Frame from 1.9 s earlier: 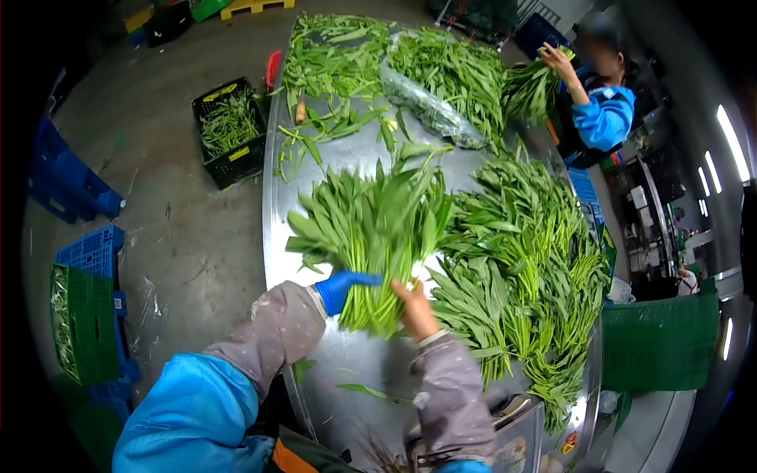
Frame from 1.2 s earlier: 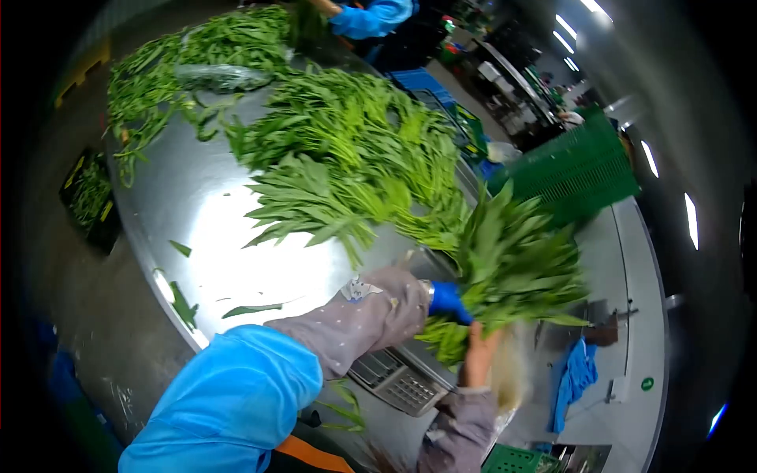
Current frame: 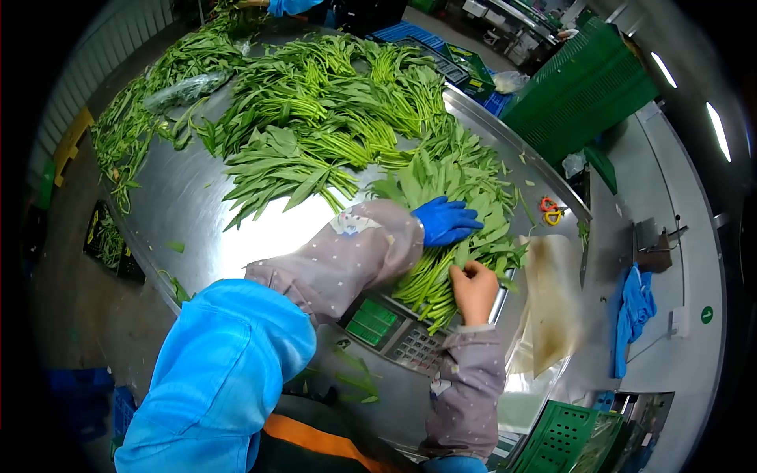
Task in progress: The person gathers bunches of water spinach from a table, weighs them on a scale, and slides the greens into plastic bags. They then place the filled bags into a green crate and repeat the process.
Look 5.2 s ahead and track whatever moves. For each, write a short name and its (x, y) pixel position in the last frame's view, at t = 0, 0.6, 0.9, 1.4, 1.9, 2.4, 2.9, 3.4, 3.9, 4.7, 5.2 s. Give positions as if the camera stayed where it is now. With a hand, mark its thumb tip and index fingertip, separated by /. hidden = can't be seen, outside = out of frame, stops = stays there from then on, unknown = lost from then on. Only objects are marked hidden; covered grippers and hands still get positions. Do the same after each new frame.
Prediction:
small bunch of water spinach: (287, 171) (287, 171) (287, 171) (287, 171) (287, 171) (283, 173) (249, 234) (264, 302) (265, 304) (254, 243) (253, 248)
left hand: (469, 237)/(483, 224) (451, 235)/(480, 220) (452, 239)/(476, 234) (465, 251)/(477, 232) (376, 206)/(381, 187) (318, 191)/(326, 190) (271, 297)/(283, 296) (269, 376)/(276, 363) (256, 355)/(268, 358) (264, 309)/(263, 299) (253, 309)/(248, 295)
right hand: (455, 269)/(461, 268) (455, 272)/(462, 272) (446, 264)/(467, 261) (409, 314)/(407, 311) (348, 341)/(347, 327) (330, 205)/(344, 188) (262, 308)/(272, 314) (260, 357)/(267, 352) (282, 349)/(291, 351) (529, 328)/(546, 325) (540, 353)/(544, 351)

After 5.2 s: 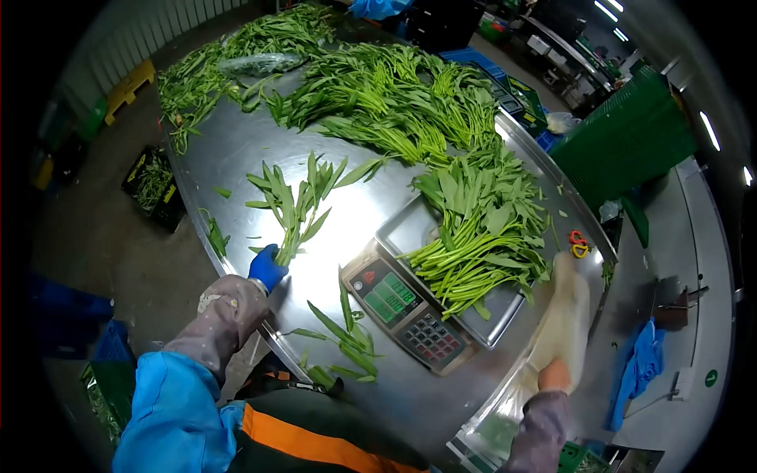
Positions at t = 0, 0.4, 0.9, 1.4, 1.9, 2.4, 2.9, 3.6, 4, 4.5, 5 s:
large bunch of water spinach: (475, 236) (490, 226) (481, 215) (482, 241) (537, 282) (504, 375) (497, 372) (497, 453) (448, 467) outside outside
translucent yellowish wrapping sheet: (562, 325) (479, 389) (479, 389) (479, 389) (479, 389) (479, 389) (513, 402) (514, 466) (458, 470) outside outside
clear plastic bag: hidden hidden hidden hidden hidden (562, 348) (562, 348) (562, 348) (562, 348) (521, 390) (519, 392)
left hand: (281, 262)/(280, 248) (432, 249)/(453, 241) (389, 292)/(393, 293) (471, 211)/(451, 213) (553, 284)/(549, 233) (513, 388)/(519, 358) (503, 360)/(504, 336) (506, 447)/(524, 438) (536, 452)/(540, 441) (501, 429)/(505, 428) (505, 421)/(519, 415)
right hand: (544, 373)/(548, 372) (507, 299)/(521, 283) (454, 234)/(463, 215) (533, 278)/(526, 285) (558, 288)/(556, 280) (513, 388)/(522, 390) (522, 426)/(534, 418) outside outside outside outside

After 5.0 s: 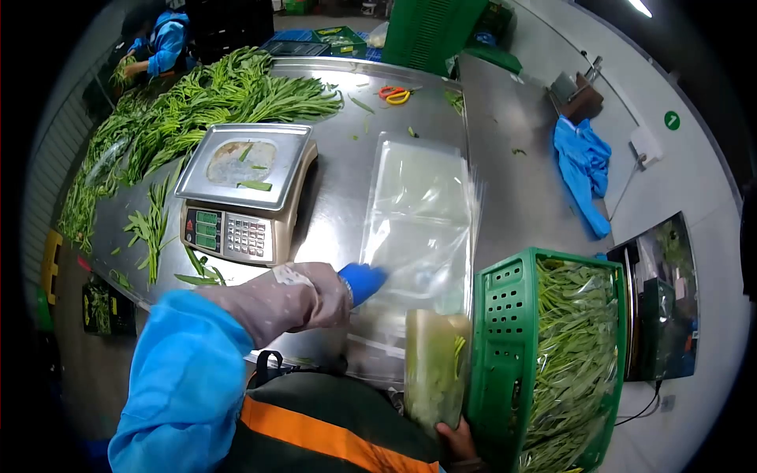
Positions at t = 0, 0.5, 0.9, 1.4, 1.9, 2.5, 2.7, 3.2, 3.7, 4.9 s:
large bunch of water spinach: (435, 372) (452, 401) (411, 406) (495, 406) (267, 257) (301, 269) (296, 272) (299, 250) (300, 334) (304, 346)
translucent yellowish wrapping sheet: (435, 370) (458, 392) (421, 399) (567, 345) (392, 193) (536, 148) (580, 55) (385, 166) stops
clear plastic bag: (416, 248) (415, 247) (412, 252) (459, 349) (346, 233) (376, 234) (372, 239) (349, 198) (319, 338) (320, 354)
left hand: (376, 274)/(393, 260) (391, 331)/(403, 315) (363, 342)/(411, 329) (356, 397)/(435, 332) (237, 159)/(296, 110) (211, 176)/(278, 134) (219, 183)/(285, 142) (204, 122)/(256, 81) (260, 423)/(269, 403) (246, 428)/(245, 419)
right hand: (439, 426)/(446, 406) (439, 448)/(437, 437) (422, 452)/(416, 436) (451, 325)/(411, 298) (325, 308)/(269, 263) unknown

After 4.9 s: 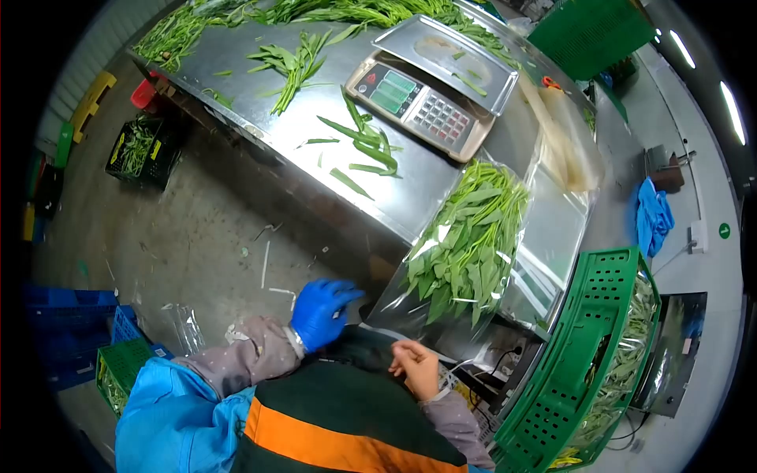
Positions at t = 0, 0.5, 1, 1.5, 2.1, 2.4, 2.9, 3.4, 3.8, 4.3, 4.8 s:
large bunch of water spinach: (470, 240) (470, 240) (470, 240) (478, 235) (478, 235) (482, 233) (473, 241) (473, 241) (473, 241) (467, 242) (573, 182)
clear plastic bag: (459, 260) (461, 264) (463, 263) (474, 253) (476, 252) (478, 249) (474, 259) (462, 264) (463, 267) (467, 262) (618, 180)
left hand: (361, 316)/(368, 303) (410, 347)/(425, 347) (419, 336)/(450, 321) (437, 340)/(472, 331) (439, 343)/(473, 339) (453, 302)/(487, 296) (450, 245)/(454, 231) (372, 340)/(372, 334) (397, 286)/(397, 256) (391, 291)/(404, 290) (646, 69)/(628, 66)
right hand: (398, 351)/(394, 346) (419, 363)/(421, 354) (419, 340)/(424, 321) (470, 256)/(483, 247) (475, 253)/(483, 247) (481, 256)/(484, 252) (433, 365)/(432, 358) (384, 345)/(393, 340) (380, 353)/(387, 346) (479, 358)/(486, 352) (706, 270)/(706, 267)

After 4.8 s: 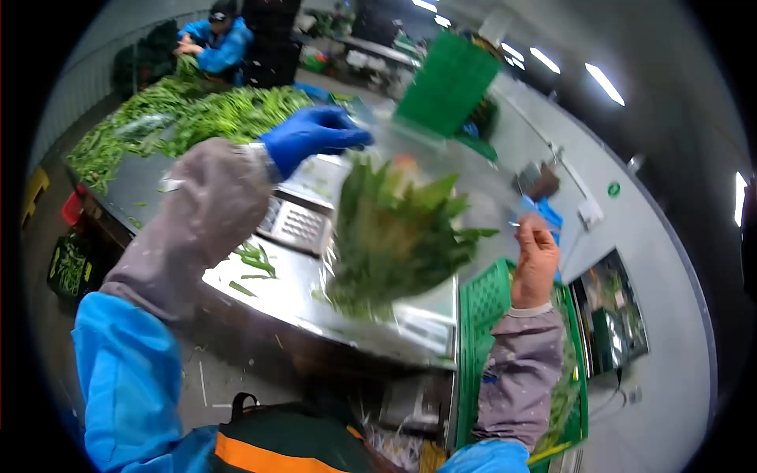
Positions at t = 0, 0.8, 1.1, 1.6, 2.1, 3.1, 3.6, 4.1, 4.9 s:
large bunch of water spinach: (390, 236) (343, 310) (347, 297) (433, 326) (537, 368) (538, 332) hidden hidden hidden
small bunch of water spinach: (191, 200) (191, 200) (191, 200) (191, 200) (191, 200) (191, 200) (191, 200) (186, 194) (136, 151)
clear plastic bag: (402, 219) (342, 312) (348, 299) (443, 327) (538, 368) (538, 332) hidden hidden hidden
left hand: (358, 142)/(358, 145) (302, 337)/(287, 317) (329, 337)/(347, 321) (492, 269)/(502, 249) (554, 352)/(573, 320) (519, 396)/(535, 375) unknown
right hand: (518, 233)/(518, 230) (378, 349)/(380, 356) (382, 337)/(383, 337) (473, 354)/(476, 346) (563, 394)/(554, 403) (549, 357)/(557, 347) unknown

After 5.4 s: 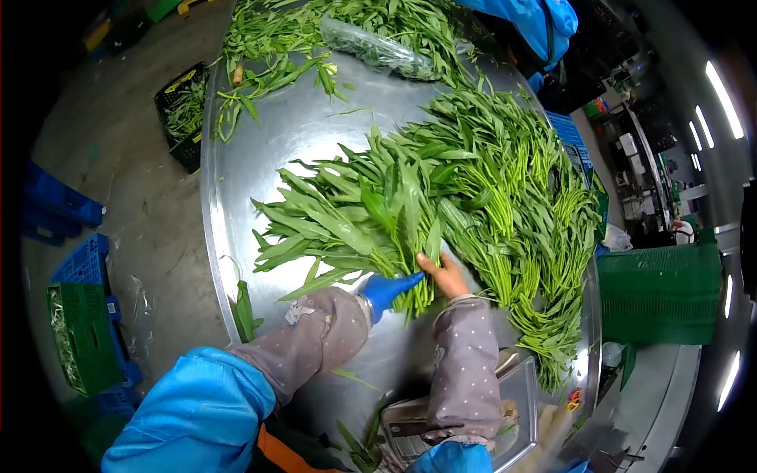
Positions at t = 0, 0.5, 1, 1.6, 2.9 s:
leafy bunch of water spinach: (384, 225) (357, 292) (302, 405) outside (537, 411)
left hand: (417, 278)/(412, 278) (372, 358)/(383, 338) (308, 465)/(324, 441) outside (395, 342)/(408, 328)
right hand: (418, 258)/(429, 253) (362, 360)/(388, 335) (328, 441)/(331, 423) outside (580, 359)/(591, 338)

